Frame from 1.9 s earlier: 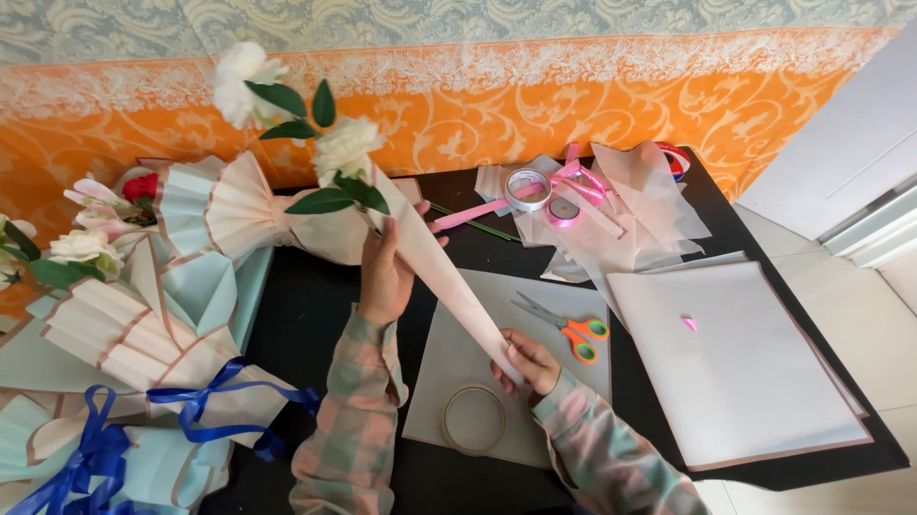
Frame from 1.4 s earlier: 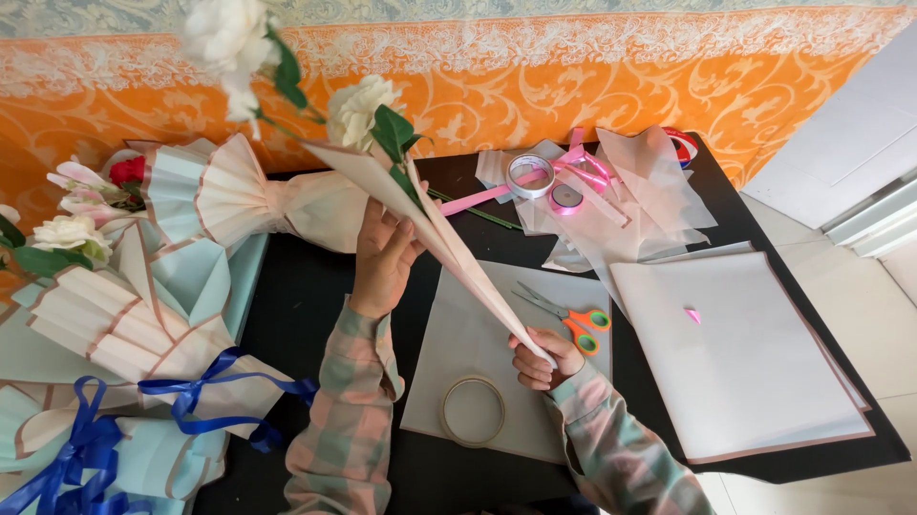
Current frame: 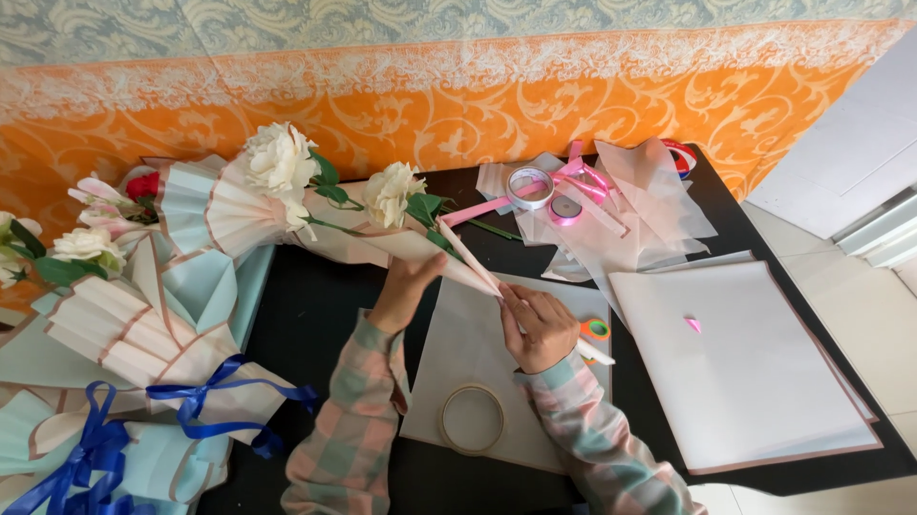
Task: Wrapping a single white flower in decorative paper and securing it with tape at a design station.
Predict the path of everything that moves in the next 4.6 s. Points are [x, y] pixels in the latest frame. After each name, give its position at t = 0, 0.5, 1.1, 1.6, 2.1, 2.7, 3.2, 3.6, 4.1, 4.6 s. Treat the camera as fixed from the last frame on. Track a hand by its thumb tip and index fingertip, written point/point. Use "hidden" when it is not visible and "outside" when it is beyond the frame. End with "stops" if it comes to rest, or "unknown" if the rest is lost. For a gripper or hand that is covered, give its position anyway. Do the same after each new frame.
white flowers wrapped in a pale pink paper cone: [427, 252] [460, 341] [453, 352] [454, 355] [448, 364] stops
white tape roll: [471, 419] [471, 419] [471, 419] [471, 419] [496, 440] [499, 496] [502, 511] [533, 463] [545, 445] [541, 431]
orange and green scissors: [593, 333] [593, 333] [593, 333] [593, 333] [593, 333] [593, 333] [593, 333] [565, 327] [556, 335] [557, 329]
left hand: [441, 254]/[425, 216] [462, 353]/[465, 333] [457, 356]/[456, 356] [451, 363]/[457, 351] [507, 459]/[508, 416] outside/[531, 468] outside/[538, 476] [556, 498]/[563, 425] [574, 459]/[574, 388] [566, 439]/[567, 367]
right hand: [503, 298]/[500, 291] [501, 337]/[496, 335] [517, 435]/[522, 419] [514, 426]/[510, 425] [510, 439]/[506, 438] [549, 486]/[532, 467] [542, 463]/[525, 429] [591, 328]/[590, 325] [571, 350]/[563, 329] [575, 344]/[566, 325]

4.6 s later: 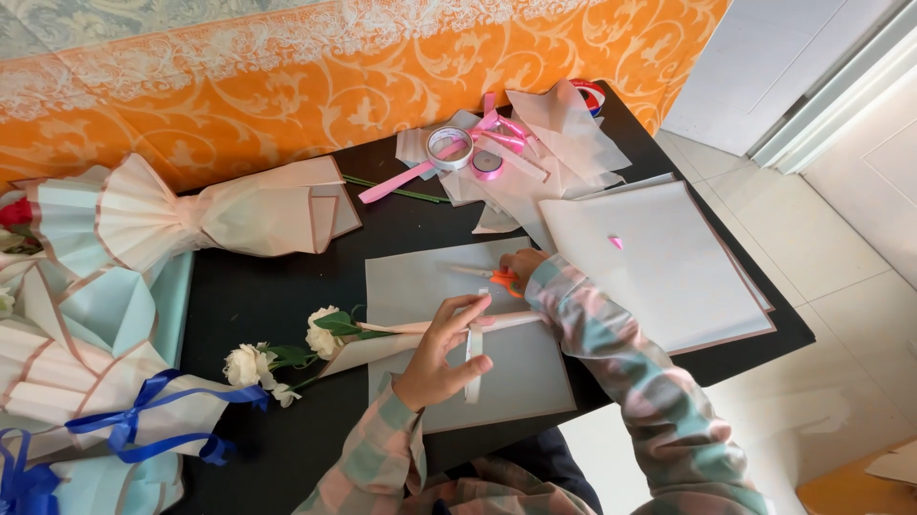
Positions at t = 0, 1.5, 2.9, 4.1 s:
white tape roll: [473, 363] [452, 352] [458, 348] [497, 398]
orange and green scissors: [497, 276] [550, 323] [485, 267] [483, 267]
small piece of white tape: hidden hidden [459, 283] [484, 291]
left hand: [495, 364]/[489, 300] [485, 378]/[467, 298] [487, 369]/[456, 286] [507, 374]/[485, 287]
right hand: [516, 287]/[505, 271] [589, 334]/[560, 317] [504, 279]/[501, 268] [520, 306]/[504, 312]

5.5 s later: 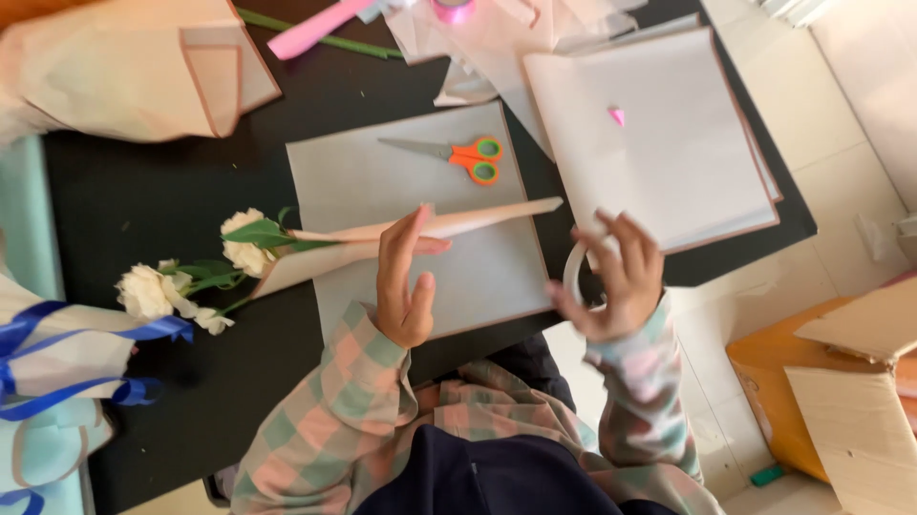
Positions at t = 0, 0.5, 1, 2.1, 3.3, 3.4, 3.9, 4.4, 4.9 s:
white tape roll: [587, 276] [590, 224] stops
small piece of white tape: hidden hidden [476, 308] [427, 272] [408, 271] [396, 263] [369, 255] [366, 257] hidden
left hand: [424, 271]/[420, 211] [406, 292]/[424, 231] [436, 357]/[475, 311] [356, 243]/[351, 248] [351, 255]/[354, 261] [353, 256]/[353, 257] [353, 254]/[353, 257] [353, 254]/[346, 251] [353, 253]/[344, 251]
right hand: [544, 289]/[574, 234] [546, 268]/[574, 222] [472, 314]/[471, 294] [433, 269]/[433, 269] [415, 270]/[413, 271] [404, 261]/[400, 261] [382, 247]/[382, 251] stops

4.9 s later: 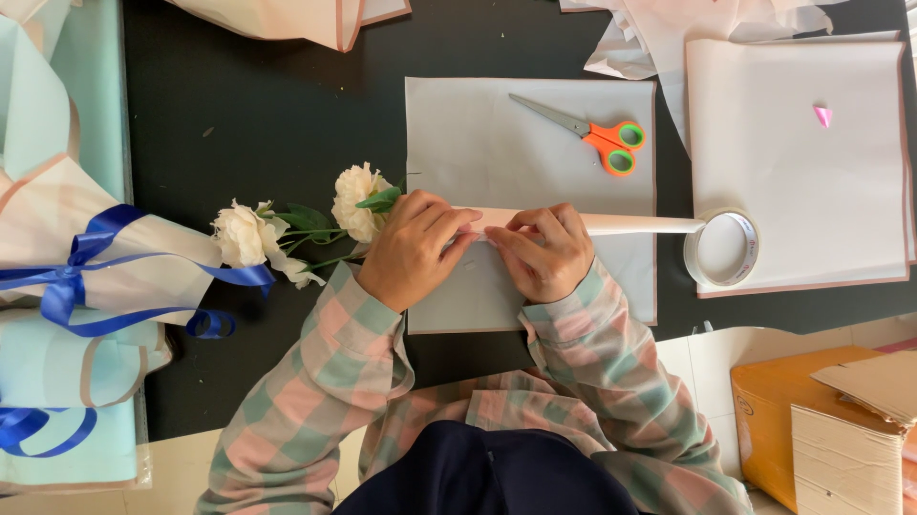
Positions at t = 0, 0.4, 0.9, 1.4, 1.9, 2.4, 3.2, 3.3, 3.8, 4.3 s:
right hand: [501, 233]/[495, 234] [491, 245]/[490, 236] [492, 231]/[492, 230] [494, 232]/[496, 236] [495, 234]/[498, 226] [517, 236]/[517, 224] [488, 237]/[487, 234] [484, 232]/[484, 234] [489, 230]/[491, 237] [514, 209]/[516, 214]

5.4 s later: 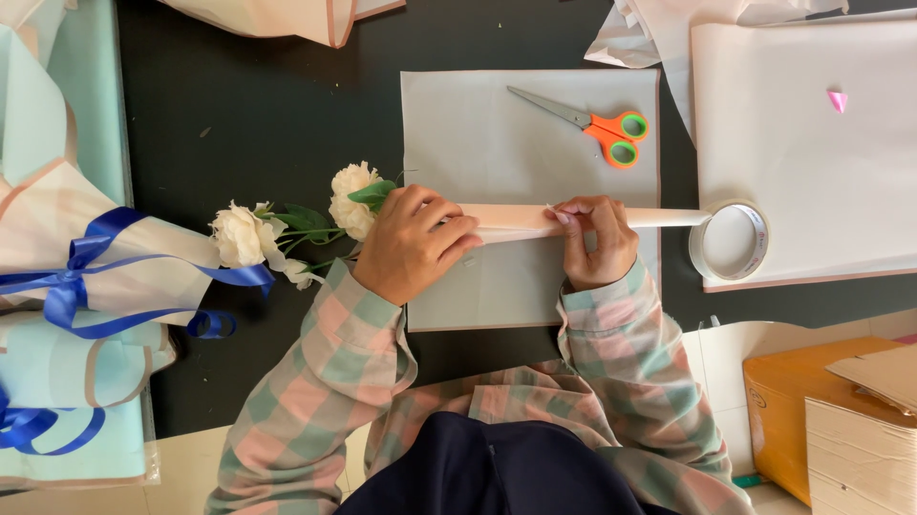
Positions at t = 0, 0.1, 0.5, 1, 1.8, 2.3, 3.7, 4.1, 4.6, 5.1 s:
left hand: [476, 226]/[467, 231] [476, 225]/[465, 232] [476, 220]/[467, 235] [478, 219]/[468, 233] [475, 218]/[466, 232] [472, 217]/[467, 232] [478, 217]/[466, 233] [471, 214]/[465, 232] [486, 228]/[484, 224] [494, 224]/[488, 230]
right hand: [561, 208]/[564, 215] [561, 208]/[563, 215] [535, 212]/[534, 217] [501, 217]/[501, 229] [495, 229]/[499, 234] [497, 232]/[501, 235] [495, 227]/[497, 228] [498, 221]/[495, 225] [544, 228]/[541, 223] [538, 227]/[537, 229]

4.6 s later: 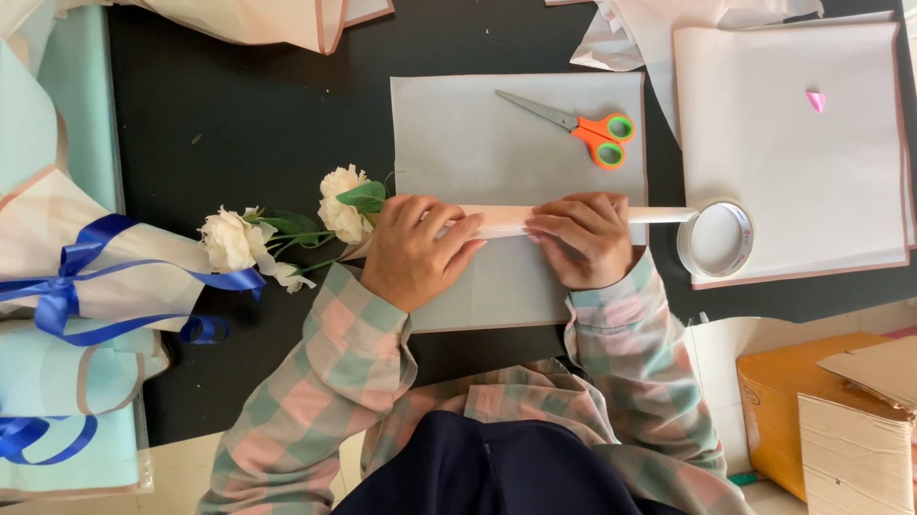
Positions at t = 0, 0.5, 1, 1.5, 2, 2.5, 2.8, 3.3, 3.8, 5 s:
white flowers wrapped in a pale pink paper cone: [441, 223] [444, 223] [444, 223] [440, 225] [434, 208] [400, 100] [414, 103] [411, 97] [329, 73] [366, 154]
left hand: [476, 229]/[474, 225] [484, 225]/[479, 231] [494, 220]/[491, 233] [469, 316]/[468, 297] [393, 221]/[401, 153] [149, 64]/outside [445, 76]/outside [315, 77]/outside outside [308, 69]/[183, 80]
right hand: [533, 228]/[530, 224] [527, 227]/[526, 230] [523, 229]/[522, 230] [549, 226]/[555, 210] [602, 256]/[601, 238] [517, 286]/[528, 237] [510, 279]/[522, 234] [526, 301]/[504, 299] [514, 316]/[499, 281] [593, 277]/[583, 257]

